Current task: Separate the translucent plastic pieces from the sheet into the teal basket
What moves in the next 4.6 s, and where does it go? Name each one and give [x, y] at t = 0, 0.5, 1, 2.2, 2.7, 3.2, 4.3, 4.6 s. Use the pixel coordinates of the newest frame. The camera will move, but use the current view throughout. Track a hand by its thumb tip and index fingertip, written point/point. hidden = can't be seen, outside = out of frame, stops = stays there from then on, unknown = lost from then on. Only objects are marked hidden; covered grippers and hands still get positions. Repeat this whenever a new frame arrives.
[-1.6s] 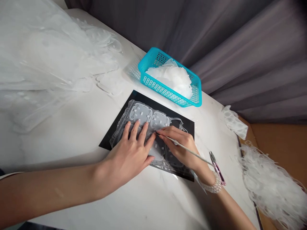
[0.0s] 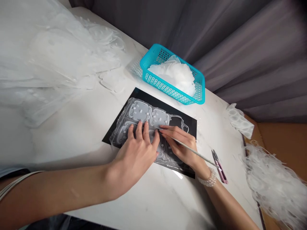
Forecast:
white-handled craft knife: [188, 148] [183, 151] [199, 124] [207, 182] [237, 130] [227, 140] [185, 144] [186, 136]
translucent plastic piece: [159, 119] [159, 119] [161, 114] [164, 122] [172, 130] [173, 131] [168, 130] [167, 131]
left hand: [154, 149]/[155, 132] [156, 150]/[153, 130] [155, 150]/[157, 128] [167, 115]/[170, 117] [177, 120]/[177, 123] [176, 124]/[178, 125] [176, 126]/[173, 132] [177, 128]/[177, 134]
right hand: [167, 137]/[160, 134] [164, 136]/[156, 130] [174, 118]/[167, 115] [171, 156]/[158, 147] [187, 121]/[177, 117] [181, 126]/[171, 123] [178, 124]/[174, 127] [175, 119]/[173, 124]

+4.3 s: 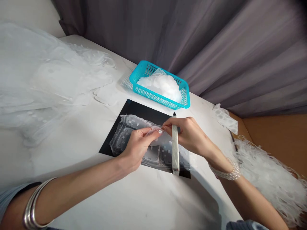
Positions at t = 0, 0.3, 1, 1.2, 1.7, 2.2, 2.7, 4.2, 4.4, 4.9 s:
white-handled craft knife: [175, 146] [175, 139] [170, 137] [176, 131] [187, 135] [177, 136] [181, 139] [202, 172] [185, 151] [197, 158]
translucent plastic piece: [157, 135] [157, 136] [159, 143] [154, 136] [154, 141] [146, 124] [147, 131] [153, 134] [152, 133] [150, 131]
left hand: [164, 131]/[163, 136] [165, 132]/[166, 138] [169, 141]/[169, 150] [157, 127]/[158, 129] [164, 133]/[159, 135] [151, 116]/[149, 121] [160, 124]/[153, 126] [167, 136]/[162, 135] [159, 120]/[156, 120] [153, 115]/[156, 115]
right hand: [167, 128]/[164, 132] [164, 124]/[163, 128] [160, 125]/[158, 128] [161, 119]/[161, 124] [162, 126]/[159, 130] [169, 122]/[168, 127] [161, 126]/[158, 130] [169, 135]/[163, 137] [170, 127]/[164, 128] [174, 140]/[183, 150]

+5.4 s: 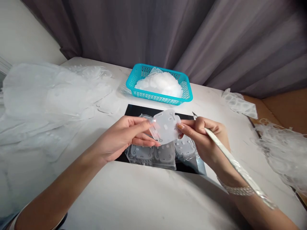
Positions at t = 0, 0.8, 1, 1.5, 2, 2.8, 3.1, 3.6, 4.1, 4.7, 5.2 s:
white-handled craft knife: [234, 161] [240, 149] [240, 149] [237, 149] [222, 97] [198, 146] [213, 152] [206, 155] [203, 154] [251, 161] [164, 125]
translucent molded plastic sheet: [161, 148] [161, 148] [161, 148] [161, 148] [161, 148] [156, 143] [152, 144] [147, 144] [148, 144] [155, 146] [154, 144]
translucent plastic piece: [166, 127] [167, 127] [167, 127] [167, 126] [184, 74] hidden hidden hidden hidden hidden hidden
translucent plastic piece: [145, 120] [145, 120] [145, 120] [145, 120] [145, 120] [139, 123] [136, 120] [135, 118] [137, 118] [145, 119] [145, 119]
left hand: [157, 119]/[160, 130] [157, 125]/[158, 133] [155, 124]/[158, 131] [154, 124]/[159, 124] [141, 115]/[144, 107] [138, 123]/[136, 120] [137, 119]/[136, 111] [134, 115]/[137, 107] [133, 116]/[137, 106] [147, 135]/[145, 123] [148, 144]/[144, 129]
right hand: [179, 126]/[205, 140] [181, 122]/[207, 135] [182, 124]/[209, 135] [180, 123]/[204, 134] [202, 73]/[210, 87] [194, 142]/[199, 143] [216, 150]/[217, 148] [205, 153]/[208, 154] [205, 152]/[205, 152] [217, 142]/[203, 140] [146, 127]/[141, 128]

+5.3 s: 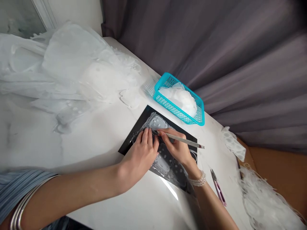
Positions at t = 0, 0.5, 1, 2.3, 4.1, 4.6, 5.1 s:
white-handled craft knife: [180, 139] [178, 142] [180, 154] [240, 152] [199, 168] [212, 171] [228, 174]
translucent molded plastic sheet: [162, 152] [162, 152] [162, 151] [165, 153] [175, 159] stops
translucent plastic piece: [158, 125] [158, 125] [158, 125] [199, 133] [152, 149] [156, 144] [164, 151]
left hand: [155, 149]/[155, 134] [154, 149]/[155, 135] [153, 150]/[154, 135] [156, 149]/[154, 134] [166, 153]/[166, 130] [164, 145]/[159, 157] [178, 150]/[176, 151]
right hand: [162, 133]/[155, 132] [160, 134]/[153, 133] [163, 141]/[157, 137] [221, 137]/[220, 134] [169, 146]/[184, 152] unknown

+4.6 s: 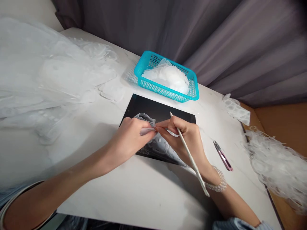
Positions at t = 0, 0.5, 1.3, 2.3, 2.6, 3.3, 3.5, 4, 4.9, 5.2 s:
white-handled craft knife: [204, 144] [220, 144] [219, 136] [232, 143] [235, 149] [234, 136] [231, 136] [228, 138] [221, 133] [218, 143]
translucent plastic piece: [148, 132] [157, 135] [154, 142] [161, 125] [170, 112] [161, 123] [161, 123] [160, 122] [167, 120] [170, 143]
left hand: [153, 131]/[149, 144] [164, 132]/[165, 134] [167, 137]/[171, 141] [160, 116]/[166, 112] [146, 97]/[156, 105] [152, 116]/[156, 103] [152, 116]/[155, 104] [150, 112]/[155, 105] [151, 111]/[157, 124] [160, 128]/[163, 120]

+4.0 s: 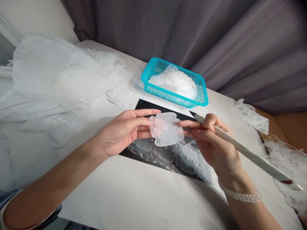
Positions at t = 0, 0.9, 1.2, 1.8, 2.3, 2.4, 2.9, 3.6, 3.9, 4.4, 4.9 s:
white-handled craft knife: [245, 151] [236, 145] [233, 156] [246, 178] [245, 179] [245, 180] [211, 162] [223, 170] [215, 167] [207, 168] [206, 169]
translucent plastic piece: [166, 129] [174, 127] [177, 153] [159, 133] [155, 130] [156, 130] [152, 126] [150, 150] [156, 142] stops
pink thread snips: hidden hidden hidden [237, 164] [211, 150] [204, 145] [194, 136] [195, 141] [189, 148] [185, 153] [184, 153]
left hand: [156, 119]/[162, 111] [158, 118]/[164, 131] [167, 137]/[170, 127] [172, 133]/[167, 128] [166, 123]/[168, 127] [167, 124]/[167, 124] [164, 123]/[165, 125] [172, 143]/[171, 137] [169, 137]/[174, 142] [171, 139]/[176, 145] [171, 141]/[175, 145]
right hand: [192, 129]/[209, 134] [188, 124]/[208, 134] [183, 137]/[203, 142] [237, 166]/[246, 171] unknown

